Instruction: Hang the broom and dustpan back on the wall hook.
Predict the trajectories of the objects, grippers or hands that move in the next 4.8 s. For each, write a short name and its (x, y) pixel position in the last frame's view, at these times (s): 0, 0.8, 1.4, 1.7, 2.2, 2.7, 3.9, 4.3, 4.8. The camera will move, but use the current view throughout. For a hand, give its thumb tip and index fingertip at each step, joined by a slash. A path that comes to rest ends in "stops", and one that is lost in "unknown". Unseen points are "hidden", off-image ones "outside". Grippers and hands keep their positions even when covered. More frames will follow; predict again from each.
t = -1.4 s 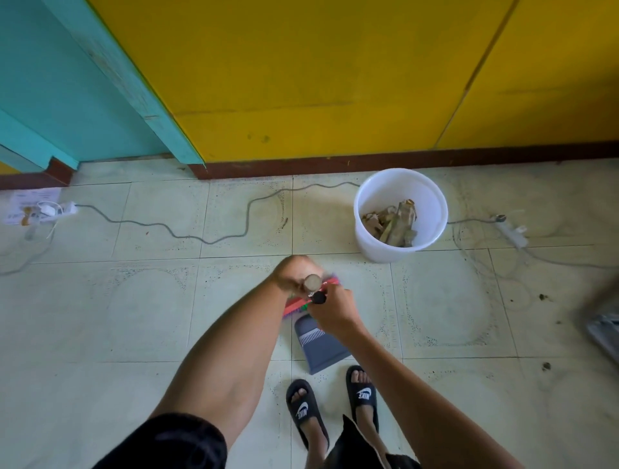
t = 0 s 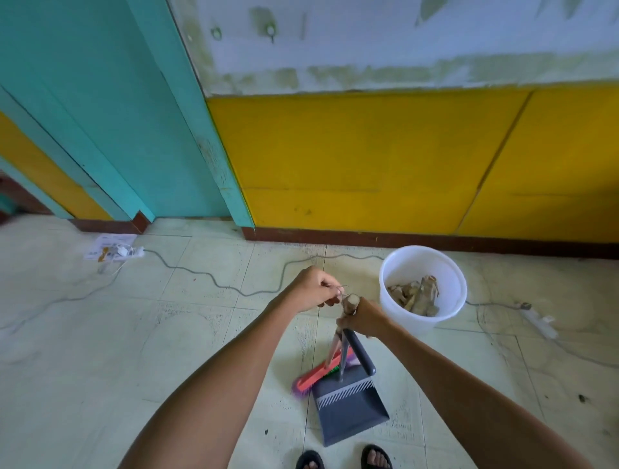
pink broom with purple and green bristles: (334, 348) (345, 321) (311, 203) (281, 162) (266, 120) (264, 97) (268, 93) (268, 95) (271, 106)
dark gray long-handled dustpan: (344, 389) (350, 355) (313, 244) (278, 196) (262, 146) (264, 129) (269, 111) stops
left hand: (337, 293)/(342, 296) (334, 220)/(337, 232) (279, 104)/(280, 102) (261, 76)/(260, 74) (258, 59)/(261, 59) (248, 49)/(250, 46) (269, 42)/(270, 48) (268, 47)/(271, 53) (271, 62)/(274, 66)
right hand: (339, 321)/(346, 316) (342, 236)/(343, 246) (286, 93)/(287, 104) (266, 70)/(268, 80) (265, 57)/(261, 61) (249, 42)/(251, 46) (276, 44)/(275, 51) (278, 51)/(276, 58) (293, 100)/(293, 106)

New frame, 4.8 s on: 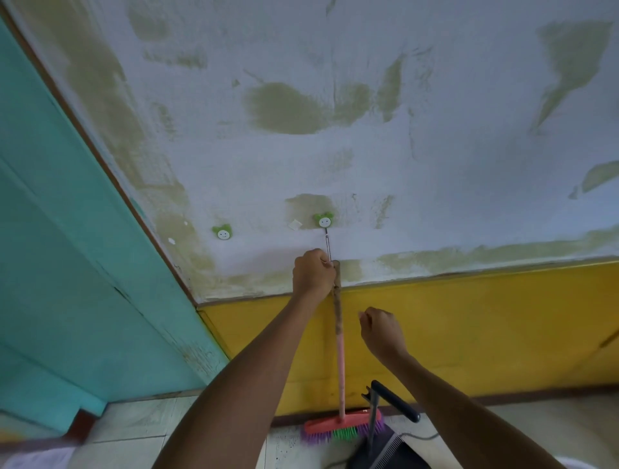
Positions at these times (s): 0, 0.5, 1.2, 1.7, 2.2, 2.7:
pink broom with purple and green bristles: (340, 350) (343, 349) (340, 348) (333, 363) (335, 305) (342, 364)
dark gray long-handled dustpan: (375, 440) (380, 454) (364, 438) (316, 398) (330, 368) (361, 438)
left hand: (323, 263)/(329, 266) (327, 320)/(329, 321) (351, 361)/(338, 341) (337, 309)/(333, 318) (348, 315)/(345, 319) (327, 306)/(324, 312)
right hand: (364, 312)/(370, 330) (373, 391)/(381, 389) (351, 326)/(361, 338) (334, 294)/(335, 298) (332, 291)/(332, 295) (335, 265)/(352, 281)

